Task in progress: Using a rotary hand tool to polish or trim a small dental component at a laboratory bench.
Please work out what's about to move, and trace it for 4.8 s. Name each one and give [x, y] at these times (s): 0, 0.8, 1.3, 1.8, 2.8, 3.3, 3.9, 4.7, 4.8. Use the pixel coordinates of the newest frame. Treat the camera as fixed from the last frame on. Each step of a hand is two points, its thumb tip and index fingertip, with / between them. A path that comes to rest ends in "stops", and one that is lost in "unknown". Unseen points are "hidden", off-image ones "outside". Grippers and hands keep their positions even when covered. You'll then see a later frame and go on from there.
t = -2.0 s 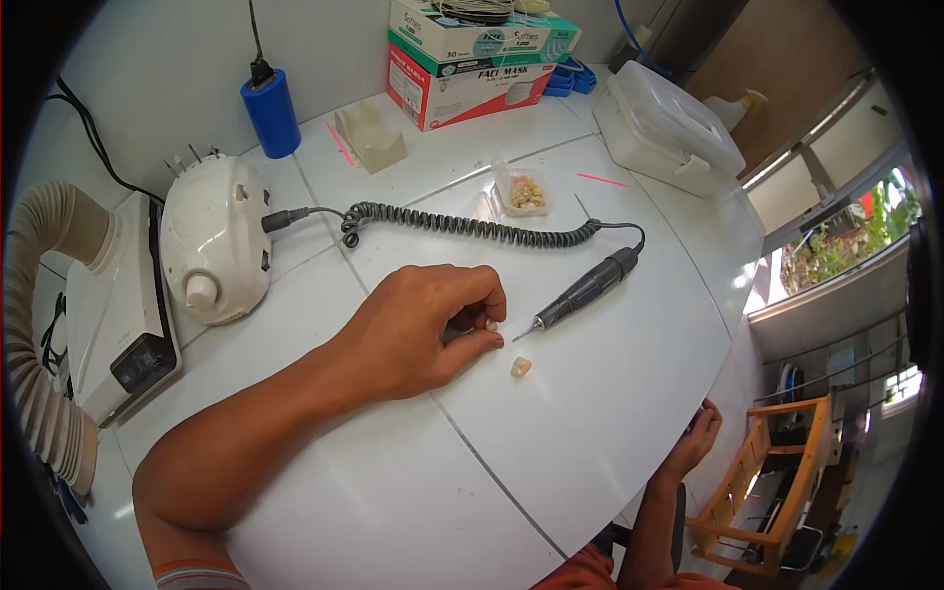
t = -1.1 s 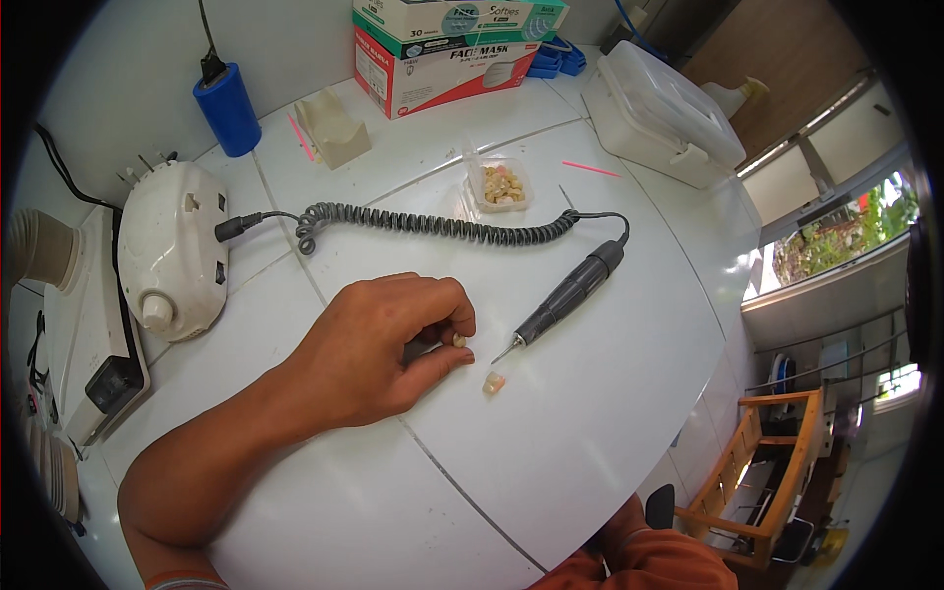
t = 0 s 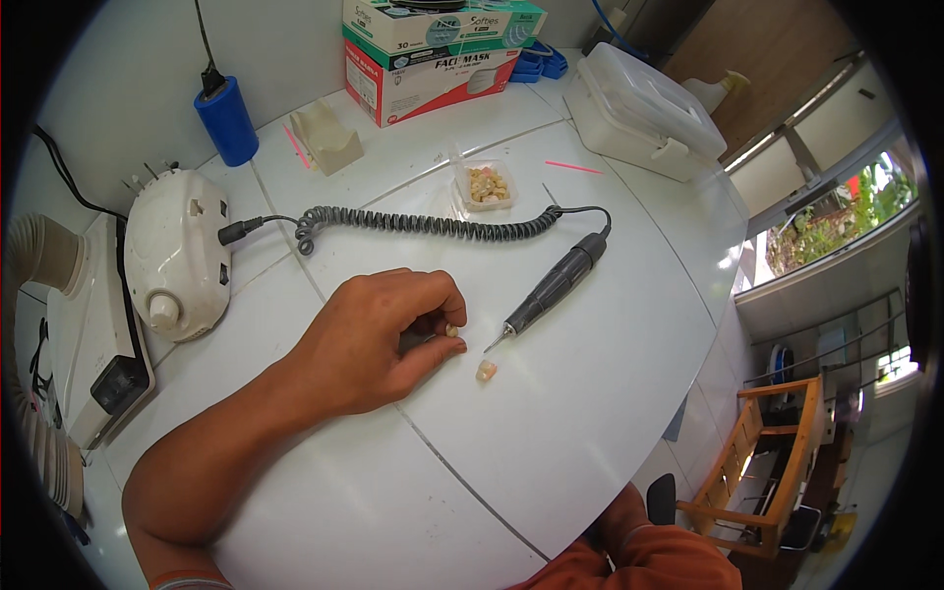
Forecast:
small ivory dental crown: [451, 330] [453, 330] [451, 330] [451, 329] [441, 304] [445, 315] stops
left hand: [458, 351]/[446, 325] [458, 349]/[446, 324] [459, 349]/[448, 323] [458, 350]/[446, 324] [439, 324]/[446, 296] [575, 476]/[618, 465] [681, 556]/[743, 509] [664, 497]/[731, 462] [661, 519]/[738, 470]
right hand: [649, 387]/[640, 384] [645, 378]/[635, 375] [643, 376]/[632, 374] [641, 374]/[631, 372] [647, 364]/[635, 362] [788, 342]/[779, 334] [746, 253]/[731, 232] stops

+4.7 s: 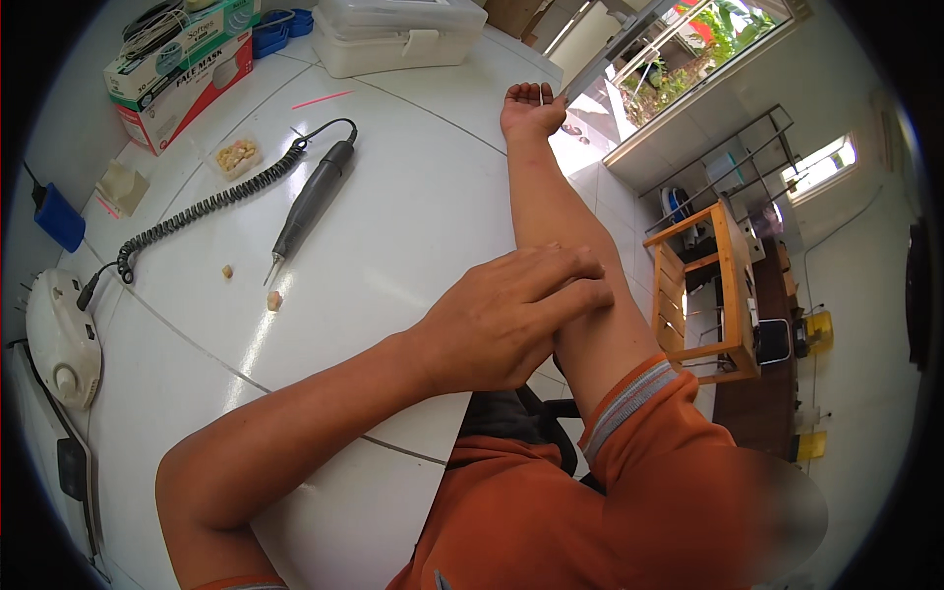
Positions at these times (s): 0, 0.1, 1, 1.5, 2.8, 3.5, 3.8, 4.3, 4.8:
dark gray rotary handpiece with coiled cord: [314, 198] [314, 198] [314, 198] [314, 198] [314, 198] [314, 198] [314, 198] [325, 223] [300, 237]
small ivory dental crown: [227, 271] [227, 271] [227, 271] [227, 271] [227, 271] [227, 271] [229, 274] [231, 278] [208, 283]
left hand: [549, 360]/[602, 297] [560, 386]/[615, 302] [571, 381]/[619, 309] [567, 369]/[609, 303] [564, 369]/[612, 310] [544, 316]/[576, 274] [223, 237]/[229, 194] [232, 311]/[244, 266] [219, 306]/[217, 288]
right hand: [568, 100]/[544, 87] [569, 101]/[545, 87] [576, 104]/[551, 89] [576, 104]/[552, 89] [575, 103]/[552, 89] [557, 80]/[537, 74] [349, 43]/[344, 48] [332, 255]/[312, 223] [299, 270]/[285, 242]

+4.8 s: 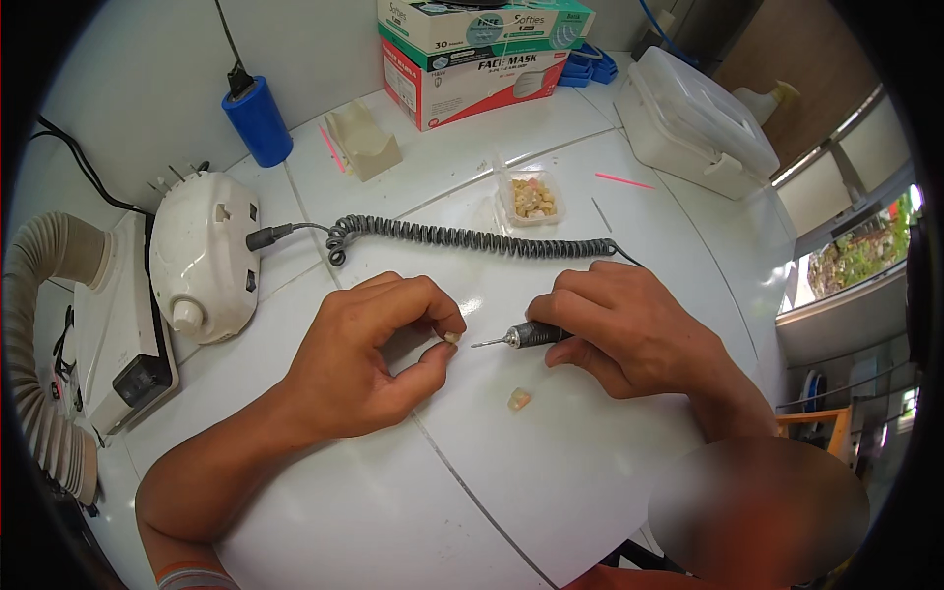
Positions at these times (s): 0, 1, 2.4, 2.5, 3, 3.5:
dark gray rotary handpiece with coiled cord: [561, 327] [561, 343] stops
small ivory dental crown: [451, 336] [465, 352] stops
left hand: [440, 352]/[448, 335] [460, 365]/[464, 341] [466, 367]/[467, 348] stops
right hand: [545, 361]/[546, 326] [526, 366]/[543, 340] [522, 366]/[541, 346] stops

